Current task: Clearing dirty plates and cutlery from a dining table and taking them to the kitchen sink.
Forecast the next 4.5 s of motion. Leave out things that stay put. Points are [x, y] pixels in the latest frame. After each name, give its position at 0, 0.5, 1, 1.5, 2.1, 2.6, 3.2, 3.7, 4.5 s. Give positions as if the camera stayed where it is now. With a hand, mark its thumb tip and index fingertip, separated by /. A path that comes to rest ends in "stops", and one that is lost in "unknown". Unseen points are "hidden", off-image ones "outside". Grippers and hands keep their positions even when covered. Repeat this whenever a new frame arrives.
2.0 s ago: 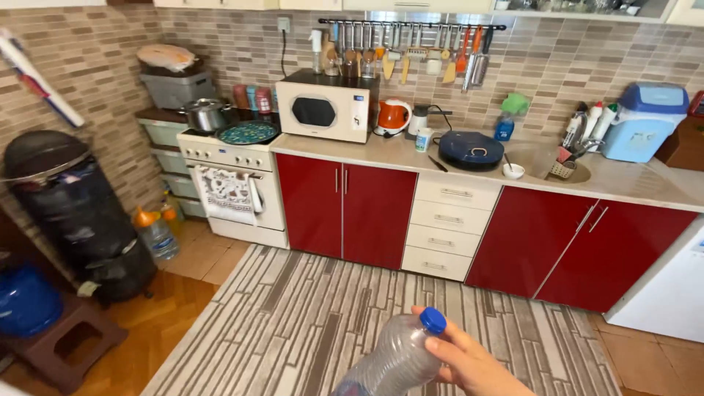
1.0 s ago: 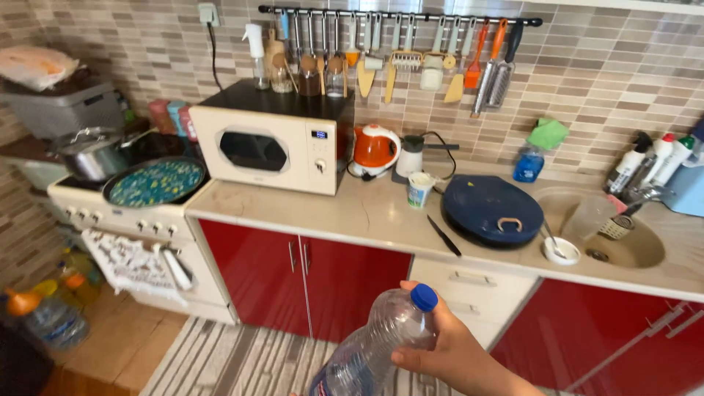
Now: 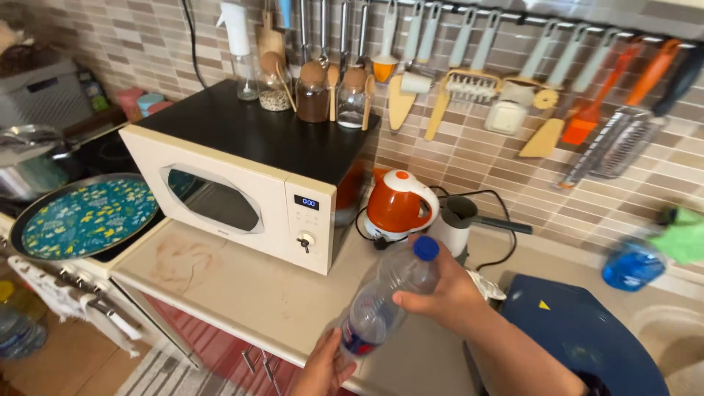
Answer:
clear plastic bottle with blue cap: [385, 298] [368, 240] [367, 226] [368, 223] [368, 223] [368, 223] [368, 223] hidden hidden
yogurt cup with foil lid: [480, 289] [480, 289] [480, 289] [480, 289] [464, 293] [463, 283] [608, 352] outside outside
metal teaspoon: hidden hidden hidden hidden [458, 287] [457, 275] [609, 317] outside outside
left hand: [336, 330]/[340, 326] [349, 279]/[352, 277] [352, 267]/[353, 265] [381, 300]/[378, 290] [453, 299]/[457, 293] [446, 280]/[446, 279] [562, 310]/[571, 306] [690, 382]/[698, 384] outside
right hand: [396, 295]/[411, 241] [366, 234]/[375, 195] [365, 214]/[369, 181] [465, 234]/[491, 205] [445, 304]/[480, 292] [442, 286]/[477, 280] [564, 348]/[643, 362] outside outside

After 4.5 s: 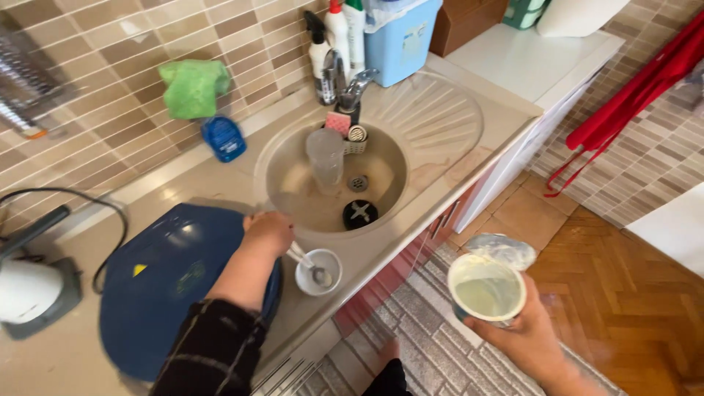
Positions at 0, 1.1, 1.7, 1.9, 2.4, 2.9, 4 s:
yogurt cup with foil lid: [487, 290] [440, 131] [437, 51] [419, 45] [402, 19] outside hidden
left hand: [287, 228]/[290, 230] [447, 110]/[439, 107] [449, 70]/[424, 34] [432, 71]/[409, 29] [408, 52]/[382, 5] outside outside
right hand: [467, 324]/[497, 272] [436, 161]/[424, 129] [447, 66]/[418, 45] [437, 27]/[417, 8] outside outside outside

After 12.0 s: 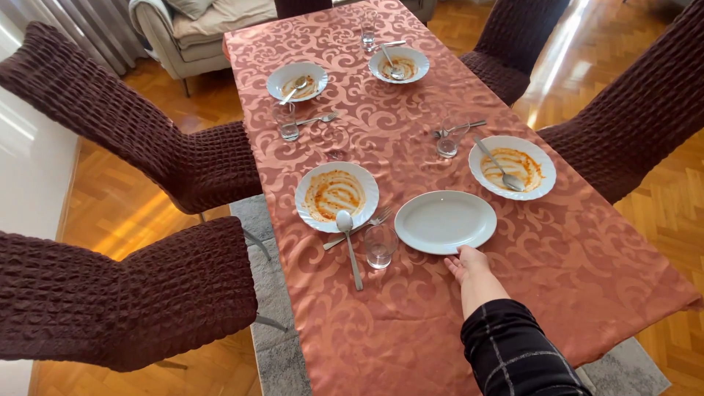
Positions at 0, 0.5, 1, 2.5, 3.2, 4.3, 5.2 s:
white oval plate: [445, 221] [447, 223] [482, 231] outside hidden hidden hidden
right hand: [459, 248]/[467, 252] [460, 243]/[472, 246] [504, 254]/[511, 251] outside unknown

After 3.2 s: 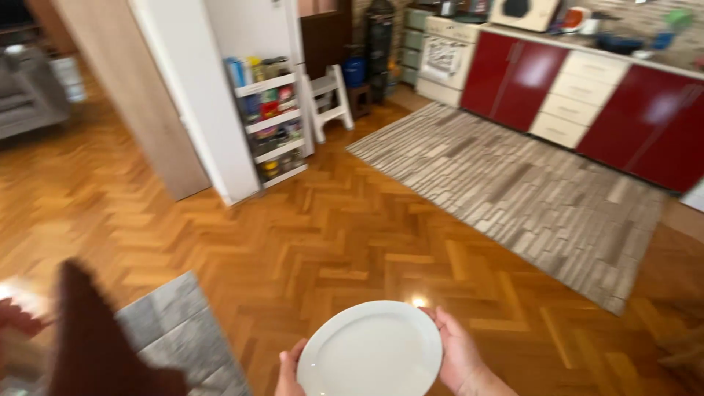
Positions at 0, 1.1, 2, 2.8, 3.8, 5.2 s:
white oval plate: [371, 352] [528, 222] [616, 166] [694, 132] outside outside
left hand: [294, 342]/[319, 335] [481, 175]/[497, 183] [572, 128]/[587, 134] [659, 96]/[669, 105] outside/[703, 57] outside
right hand: [439, 310]/[418, 312] [603, 232]/[578, 230] [687, 164]/[665, 166] outside outside outside

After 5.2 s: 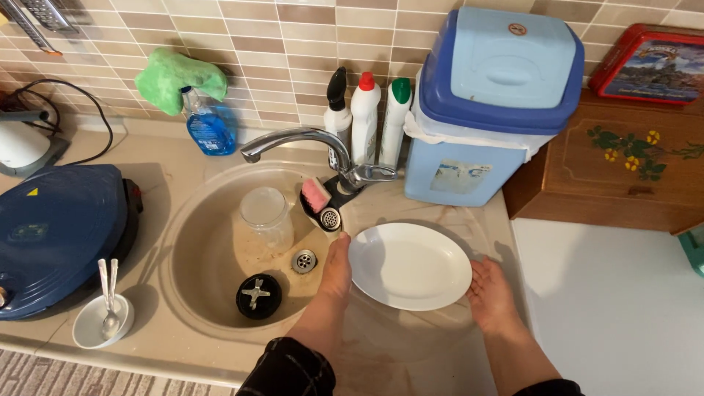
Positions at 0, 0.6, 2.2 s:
metal teaspoon: [112, 298] [112, 298] [206, 260]
white oval plate: [409, 265] [419, 257] [424, 256]
small white bowl: [103, 321] [103, 321] [208, 289]
metal teaspoon: [106, 296] [106, 296] [192, 251]
left hand: [342, 234]/[353, 240] [350, 221]/[356, 228] [234, 309]/[202, 255]
right hand: [485, 259]/[467, 262] [489, 246]/[478, 253] [444, 317]/[448, 317]

